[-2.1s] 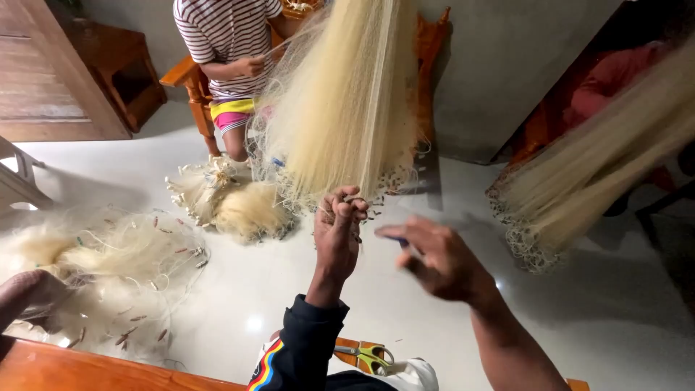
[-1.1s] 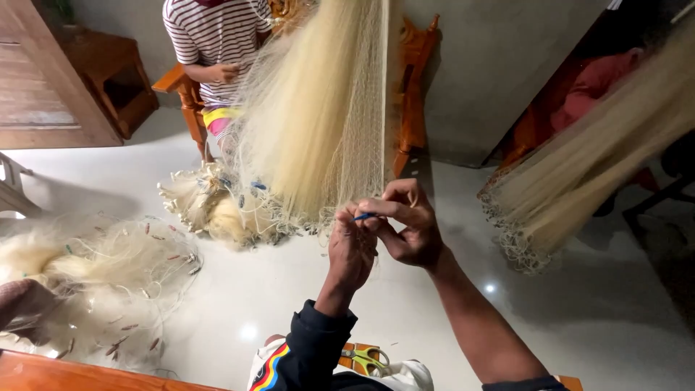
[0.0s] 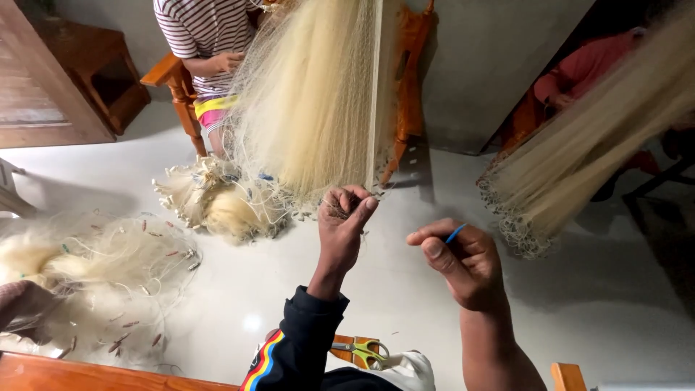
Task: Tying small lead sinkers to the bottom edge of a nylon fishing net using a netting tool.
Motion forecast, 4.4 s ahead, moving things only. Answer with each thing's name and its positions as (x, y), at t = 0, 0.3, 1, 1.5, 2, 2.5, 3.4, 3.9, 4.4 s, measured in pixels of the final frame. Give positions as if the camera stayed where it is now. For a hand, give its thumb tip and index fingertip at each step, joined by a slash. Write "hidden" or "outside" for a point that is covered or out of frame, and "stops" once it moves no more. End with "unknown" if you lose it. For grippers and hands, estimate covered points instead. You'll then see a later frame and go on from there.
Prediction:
blue netting needle: (453, 237) (464, 232) (375, 191) (375, 183) (412, 169) (536, 371) (387, 203) (466, 207) (406, 278)
cream nylon fishing net with sinkers: (317, 109) (316, 108) (317, 108) (311, 108) (316, 120) (324, 122) (324, 112) (321, 116) (324, 118)
left hand: (376, 202)/(348, 211) (368, 193)/(343, 204) (352, 191)/(340, 204) (362, 197)/(349, 210) (394, 197)/(381, 218) (397, 202)/(368, 204) (342, 193)/(355, 203) (360, 202)/(349, 213) (359, 211)/(343, 216)
right hand: (429, 245)/(415, 240) (431, 224)/(421, 222) (381, 193)/(376, 190) (387, 189)/(377, 189) (413, 173)/(415, 168) (523, 378)/(515, 363) (390, 203)/(386, 200) (454, 212)/(457, 200) (390, 276)/(383, 264)

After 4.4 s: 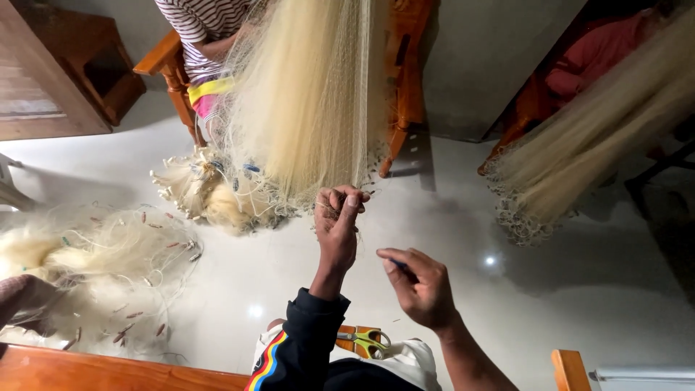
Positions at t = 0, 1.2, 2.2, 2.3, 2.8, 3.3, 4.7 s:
blue netting needle: (402, 267) (379, 278) (405, 223) (389, 190) (354, 176) (336, 166) (391, 245)
cream nylon fishing net with sinkers: (315, 106) (320, 105) (310, 100) (309, 95) (305, 86) (302, 88) (306, 93)
left hand: (353, 201)/(337, 207) (342, 201)/(332, 206) (339, 184)/(334, 200) (329, 175)/(333, 194) (324, 172)/(324, 192) (339, 164)/(343, 177) (371, 186)/(342, 193)
right hand: (385, 265)/(378, 254) (368, 283)/(355, 272) (406, 240)/(388, 217) (400, 190)/(385, 181) (364, 175)/(356, 171) (341, 172)/(334, 163) (374, 256)/(365, 241)

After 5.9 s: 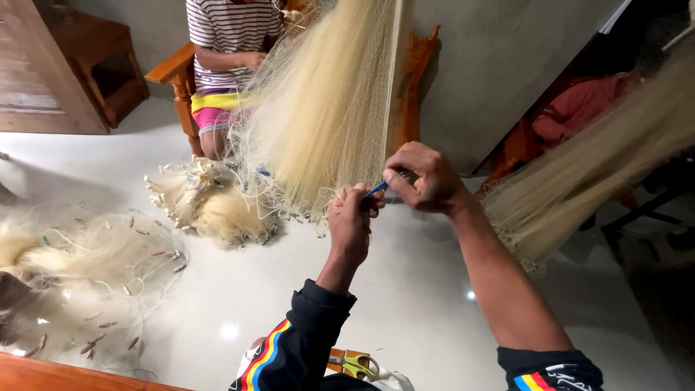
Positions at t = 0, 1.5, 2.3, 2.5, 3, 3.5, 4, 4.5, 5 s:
blue netting needle: (379, 188) (413, 279) (432, 214) (382, 208) (378, 214) (389, 217) (399, 218) (400, 219) (395, 217)
green-handled scissors: (350, 362) (350, 362) (350, 362) (350, 362) (350, 362) (356, 359) (404, 312) (455, 238) (438, 229)
cream nylon fishing net with sinkers: (331, 111) (340, 124) (346, 115) (349, 114) (356, 114) (363, 112) (356, 111) (351, 112) (350, 109)
left hand: (361, 181)/(369, 195) (383, 206)/(358, 219) (405, 221)/(379, 220) (396, 210)/(399, 208) (361, 195)/(377, 191) (377, 200)/(394, 195) (384, 199)/(400, 196) (389, 193)/(409, 193) (382, 192)/(404, 192)
right hand: (386, 172)/(386, 176) (398, 283)/(386, 279) (433, 226)/(426, 204) (395, 225)/(393, 205) (378, 337)/(374, 328) (369, 378)/(370, 362) (396, 331)/(408, 315) (445, 257)/(460, 227) (431, 249)/(442, 216)

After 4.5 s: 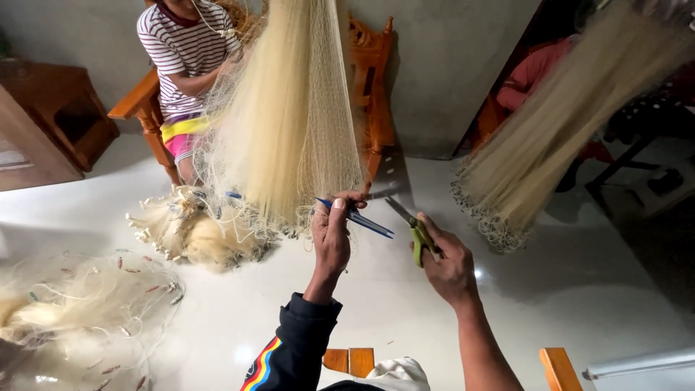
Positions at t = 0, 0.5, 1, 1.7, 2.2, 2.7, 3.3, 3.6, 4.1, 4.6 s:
blue netting needle: (356, 217) (350, 216) (349, 215) (336, 213) (348, 216) (336, 223) (347, 216) (364, 224) (387, 168) (433, 170)
green-handled scissors: (415, 226) (392, 221) (389, 219) (404, 248) (358, 355) (358, 366) stops
cream nylon fishing net with sinkers: (289, 122) (286, 120) (283, 118) (287, 121) (287, 125) (288, 125) (286, 121) (289, 119) (293, 117) (305, 115)
left hand: (341, 194)/(362, 190) (332, 194)/(356, 190) (332, 195)/(353, 190) (316, 201)/(331, 190) (329, 203)/(345, 198) (325, 202)/(338, 206) (347, 204)/(360, 206) (344, 205)/(363, 200) (337, 204)/(359, 202) (331, 197)/(339, 181)
right hand: (413, 246)/(421, 214) (399, 240)/(402, 207) (399, 238)/(401, 206) (401, 264)/(406, 250) (369, 368)/(361, 355) (380, 379)/(362, 363) (356, 229)/(357, 219) (361, 231)/(356, 217) (388, 168)/(365, 177) (414, 166)/(413, 171)

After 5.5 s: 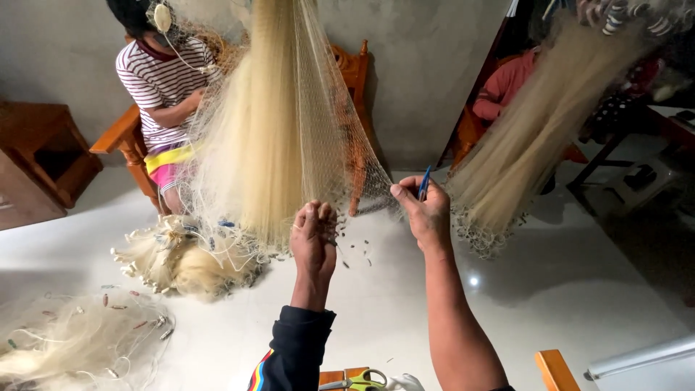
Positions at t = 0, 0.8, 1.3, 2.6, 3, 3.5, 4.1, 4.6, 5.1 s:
blue netting needle: (425, 185) (412, 193) (414, 195) hidden hidden (417, 269) (397, 234) (396, 232) (406, 225)
green-handled scissors: (353, 382) (353, 382) (353, 382) (350, 378) (356, 371) (400, 256) (370, 220) (368, 216) (379, 209)
cream nylon fishing net with sinkers: (278, 135) (273, 134) (275, 136) (261, 142) (264, 141) (263, 139) (263, 141) (259, 144) (266, 145)
left hand: (307, 207)/(312, 207) (306, 214)/(314, 218) (300, 213)/(314, 214) (303, 218)/(288, 234) (310, 216)/(295, 232) (336, 212)/(321, 228) (336, 206)/(321, 228) (334, 207)/(331, 220) (321, 212)/(315, 223)
right hand: (390, 188)/(401, 187) (380, 194)/(390, 194) (382, 192)/(392, 193) (366, 384)/(358, 380) (374, 390)/(372, 372) (392, 278)/(407, 250) (392, 238)/(380, 204) (394, 238)/(379, 205) (386, 226)/(395, 197)

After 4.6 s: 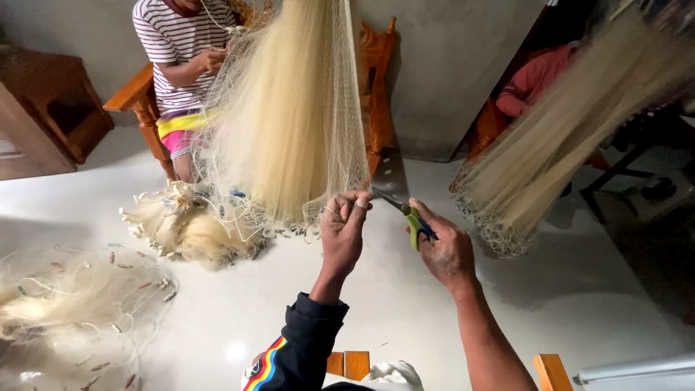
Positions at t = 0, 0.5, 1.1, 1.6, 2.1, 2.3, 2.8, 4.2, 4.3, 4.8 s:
blue netting needle: (426, 229) (438, 224) (439, 224) (436, 226) (432, 229) (431, 231) (430, 231) hidden hidden hidden
green-handled scissors: (408, 213) (426, 207) (430, 206) (424, 208) (414, 212) (412, 214) (410, 214) (363, 352) (358, 363) (355, 370)
cream nylon fishing net with sinkers: (293, 122) (299, 123) (300, 122) (295, 123) (290, 125) (290, 124) (290, 124) (302, 122) (308, 122) (306, 127)
left hand: (366, 197)/(361, 211) (350, 201)/(343, 212) (331, 200)/(318, 214) (362, 204)/(341, 219) (363, 209)/(343, 227) (362, 209)/(343, 228) (369, 207)/(369, 186) (275, 205)/(273, 212) (286, 206)/(284, 210) (305, 211)/(302, 219)
right hand: (422, 235)/(410, 199) (416, 222)/(430, 192) (414, 223)/(429, 194) (416, 223)/(429, 194) (412, 226)/(423, 199) (413, 227)/(421, 200) (413, 226)/(418, 199) (379, 363)/(368, 342) (377, 379)/(365, 356) (379, 389)/(364, 359)

